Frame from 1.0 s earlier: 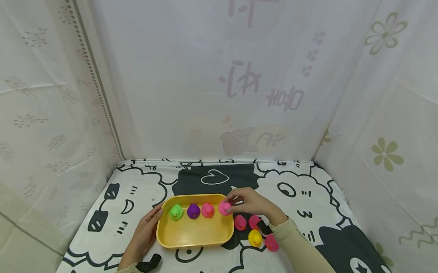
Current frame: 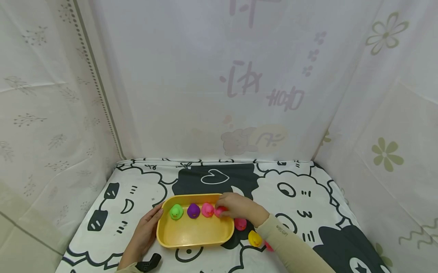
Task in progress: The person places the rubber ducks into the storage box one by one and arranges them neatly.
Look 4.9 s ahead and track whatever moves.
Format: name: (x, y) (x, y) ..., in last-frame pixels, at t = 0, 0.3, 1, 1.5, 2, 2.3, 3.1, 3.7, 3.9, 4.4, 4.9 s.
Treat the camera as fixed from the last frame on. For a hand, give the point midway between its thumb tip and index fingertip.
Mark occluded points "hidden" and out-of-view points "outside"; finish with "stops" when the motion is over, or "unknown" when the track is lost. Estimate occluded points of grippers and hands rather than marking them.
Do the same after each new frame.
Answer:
right hand: (212, 215) (212, 215) (212, 214) (211, 214) (211, 214) (211, 214) (217, 212) (225, 210) (230, 209) (242, 213) (253, 219)

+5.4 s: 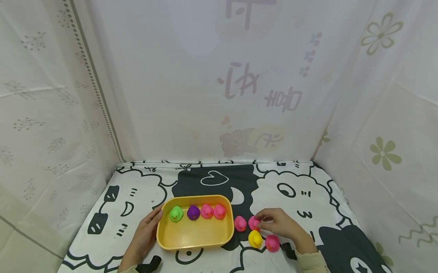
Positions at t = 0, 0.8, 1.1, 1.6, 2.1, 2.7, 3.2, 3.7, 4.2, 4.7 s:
pink rubber duck: (254, 223) (254, 223) (254, 223) (254, 223) (254, 222) (253, 216) (250, 209) (242, 203) (226, 206) (204, 215)
right hand: (251, 224) (250, 226) (250, 227) (250, 227) (250, 225) (249, 218) (245, 210) (238, 205) (221, 208) (198, 216)

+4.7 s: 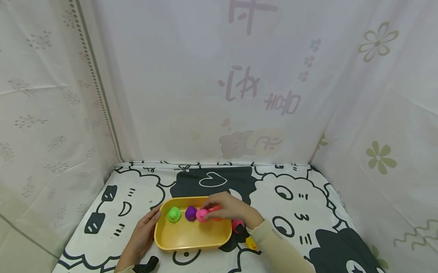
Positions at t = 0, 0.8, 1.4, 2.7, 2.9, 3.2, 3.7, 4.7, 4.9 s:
pink rubber duck: (203, 215) (180, 229) (176, 231) stops
right hand: (197, 216) (173, 229) (169, 234) (181, 225) (186, 224) (198, 220) (229, 212) (234, 228) (234, 228)

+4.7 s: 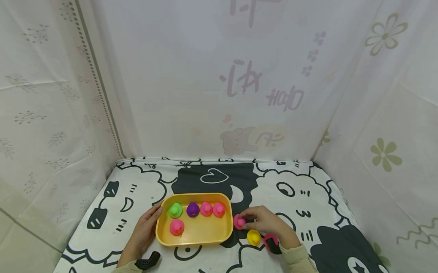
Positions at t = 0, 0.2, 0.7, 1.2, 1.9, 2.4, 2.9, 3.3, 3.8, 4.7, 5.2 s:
pink rubber duck: (239, 221) (239, 222) (239, 222) (239, 222) (240, 222) (242, 216) (243, 209) (238, 204) (218, 206) (197, 226) (195, 229)
right hand: (236, 225) (236, 225) (235, 224) (235, 224) (235, 224) (238, 217) (240, 209) (234, 204) (214, 207) (192, 227) (189, 231)

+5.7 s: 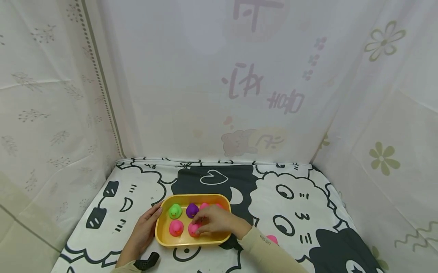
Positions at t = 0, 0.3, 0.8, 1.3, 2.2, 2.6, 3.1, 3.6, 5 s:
right hand: (188, 232) (188, 231) (188, 229) (189, 226) (203, 218) (213, 214) (230, 211) (250, 223) (248, 240)

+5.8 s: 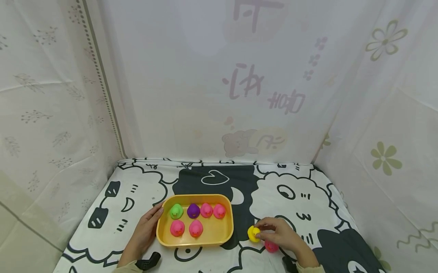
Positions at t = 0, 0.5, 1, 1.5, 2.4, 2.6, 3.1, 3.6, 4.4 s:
yellow rubber duck: (255, 234) (250, 222) (242, 213) (225, 218) (210, 226) stops
right hand: (251, 234) (247, 223) (238, 213) (220, 217) (203, 227) stops

